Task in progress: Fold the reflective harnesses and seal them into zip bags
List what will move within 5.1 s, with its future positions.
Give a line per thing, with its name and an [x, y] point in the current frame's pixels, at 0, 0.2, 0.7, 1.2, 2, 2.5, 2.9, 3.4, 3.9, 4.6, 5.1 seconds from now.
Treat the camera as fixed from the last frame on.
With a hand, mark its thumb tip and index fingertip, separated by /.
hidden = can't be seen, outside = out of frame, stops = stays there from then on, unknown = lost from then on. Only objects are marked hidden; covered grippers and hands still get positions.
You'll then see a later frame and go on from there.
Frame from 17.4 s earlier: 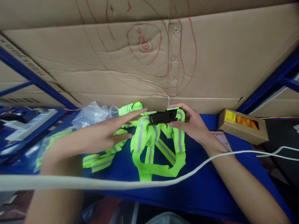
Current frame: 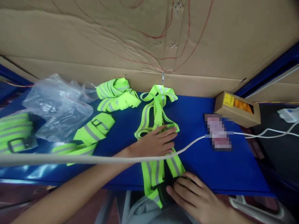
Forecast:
neon green reflective harness with black buckle: [159, 140] [158, 137] [157, 133] [157, 132] [159, 143] [158, 137] [160, 137] [159, 139] [158, 140] [161, 147] [162, 149]
left hand: [171, 151]/[170, 146] [172, 149]/[166, 142] [173, 148]/[170, 142] [173, 148]/[171, 143] [172, 148]/[178, 139] [172, 147]/[178, 137] unknown
right hand: [182, 203]/[167, 191] [181, 199]/[167, 188] [174, 185]/[165, 179] [161, 197]/[156, 167] [169, 198]/[171, 184] [161, 175]/[159, 169] [163, 173]/[163, 168] [167, 169]/[165, 166] [161, 193]/[160, 179] [165, 200]/[171, 192] [168, 206]/[171, 196]

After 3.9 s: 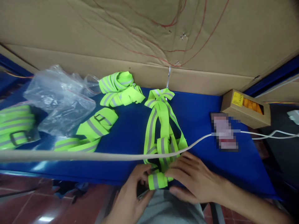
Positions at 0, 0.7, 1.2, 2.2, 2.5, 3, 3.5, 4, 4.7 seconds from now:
neon green reflective harness with black buckle: [163, 138] [166, 145] [167, 147] [165, 134] [164, 138] [161, 135] [162, 135] [163, 137] [167, 140]
left hand: [150, 187]/[154, 169] [177, 169]/[190, 152] [178, 148]/[187, 137] [175, 122]/[169, 118] [175, 127]/[170, 119] [174, 121]/[172, 118] [152, 172]/[154, 159] [154, 175]/[155, 164] [161, 180]/[164, 166]
right hand: [167, 193]/[166, 177] [170, 199]/[175, 191] [173, 205]/[176, 194] [171, 188]/[167, 163] [170, 173]/[177, 171] [164, 161]/[165, 160] [167, 151]/[166, 152] [167, 154]/[167, 156] [179, 181]/[171, 162]

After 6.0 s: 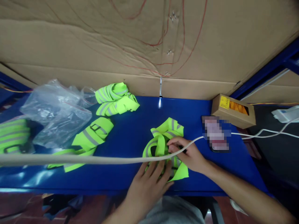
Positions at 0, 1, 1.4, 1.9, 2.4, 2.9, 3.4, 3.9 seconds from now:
neon green reflective harness with black buckle: [166, 151] [159, 163] [160, 163] [162, 166] [164, 162] [163, 162] [165, 162] [163, 160]
left hand: [172, 180]/[171, 163] [151, 197]/[158, 180] [151, 199]/[157, 180] [151, 200]/[157, 180] [152, 198]/[157, 179] [151, 199]/[156, 179] [150, 195]/[156, 179] [150, 195]/[156, 179]
right hand: [171, 147]/[169, 147] [162, 130]/[163, 132] [178, 131]/[175, 126] [175, 137]/[174, 128] [181, 122]/[177, 112] [186, 148]/[186, 131] [189, 145]/[192, 141] [198, 141]/[191, 136]

